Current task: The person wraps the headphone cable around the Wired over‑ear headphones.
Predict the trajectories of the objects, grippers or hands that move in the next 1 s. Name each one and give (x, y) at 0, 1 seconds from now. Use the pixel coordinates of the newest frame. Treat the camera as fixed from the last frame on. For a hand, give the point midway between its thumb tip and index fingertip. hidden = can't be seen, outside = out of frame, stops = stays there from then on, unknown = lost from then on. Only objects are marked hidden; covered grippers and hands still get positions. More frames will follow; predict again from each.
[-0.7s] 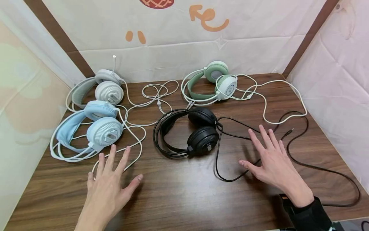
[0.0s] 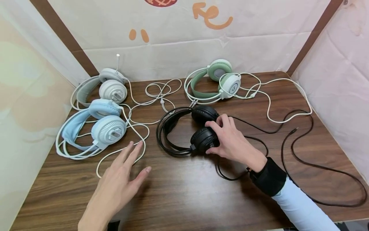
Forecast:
black wired headphones: (191, 131) (171, 99)
left hand: (138, 151) (128, 102)
right hand: (198, 139) (191, 108)

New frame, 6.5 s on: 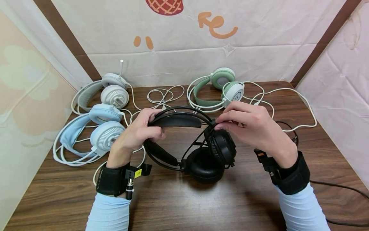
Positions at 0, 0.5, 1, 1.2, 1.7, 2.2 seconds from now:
black wired headphones: (193, 144) (193, 144) (193, 144) (192, 144) (191, 142) (187, 125)
left hand: (158, 129) (155, 131) (154, 132) (152, 133) (147, 125) (132, 116)
right hand: (210, 126) (219, 116) (224, 109) (225, 106) (228, 100) (229, 97)

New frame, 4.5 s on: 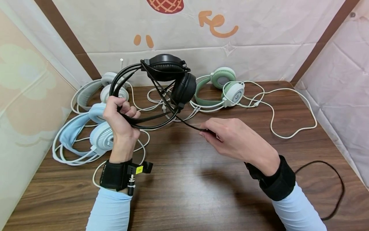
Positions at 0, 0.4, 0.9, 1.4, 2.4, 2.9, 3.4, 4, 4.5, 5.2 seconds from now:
black wired headphones: (156, 90) (173, 102) (185, 119) (187, 135) (189, 142) (190, 144) (189, 144) (189, 144) (185, 111) (160, 83)
left hand: (114, 106) (131, 103) (152, 108) (160, 121) (155, 128) (153, 128) (153, 128) (148, 126) (131, 108) (116, 103)
right hand: (195, 134) (197, 132) (197, 135) (198, 133) (216, 117) (227, 108) (232, 104) (239, 99) (230, 99) (195, 128)

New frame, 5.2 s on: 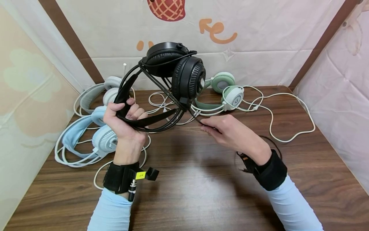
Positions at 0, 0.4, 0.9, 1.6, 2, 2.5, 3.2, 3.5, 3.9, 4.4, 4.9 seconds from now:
black wired headphones: (163, 86) (160, 86) (160, 91) (182, 109) (187, 117) (190, 128) (195, 139) (196, 142) (196, 143) (195, 144) (193, 142)
left hand: (120, 104) (118, 104) (120, 104) (142, 107) (153, 111) (166, 119) (168, 128) (167, 129) (164, 130) (156, 129) (147, 125)
right hand: (196, 129) (194, 135) (197, 136) (201, 135) (201, 139) (203, 137) (213, 129) (221, 124) (231, 117) (242, 106) (246, 101)

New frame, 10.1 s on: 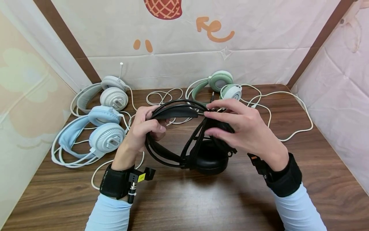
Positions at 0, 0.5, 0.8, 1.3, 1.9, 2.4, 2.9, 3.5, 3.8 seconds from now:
black wired headphones: (193, 137) (199, 165) (208, 173) (222, 150) (217, 146) stops
green and white wired headphones: (215, 91) (215, 91) (215, 91) (215, 91) (211, 91) (254, 78) (210, 109) (210, 133) (201, 131)
left hand: (156, 126) (167, 139) (179, 145) (143, 143) (126, 161) (144, 145) (168, 108) (161, 123) (145, 127)
right hand: (198, 126) (207, 139) (216, 147) (223, 127) (218, 101) (253, 99) (238, 119) (216, 116) (212, 84)

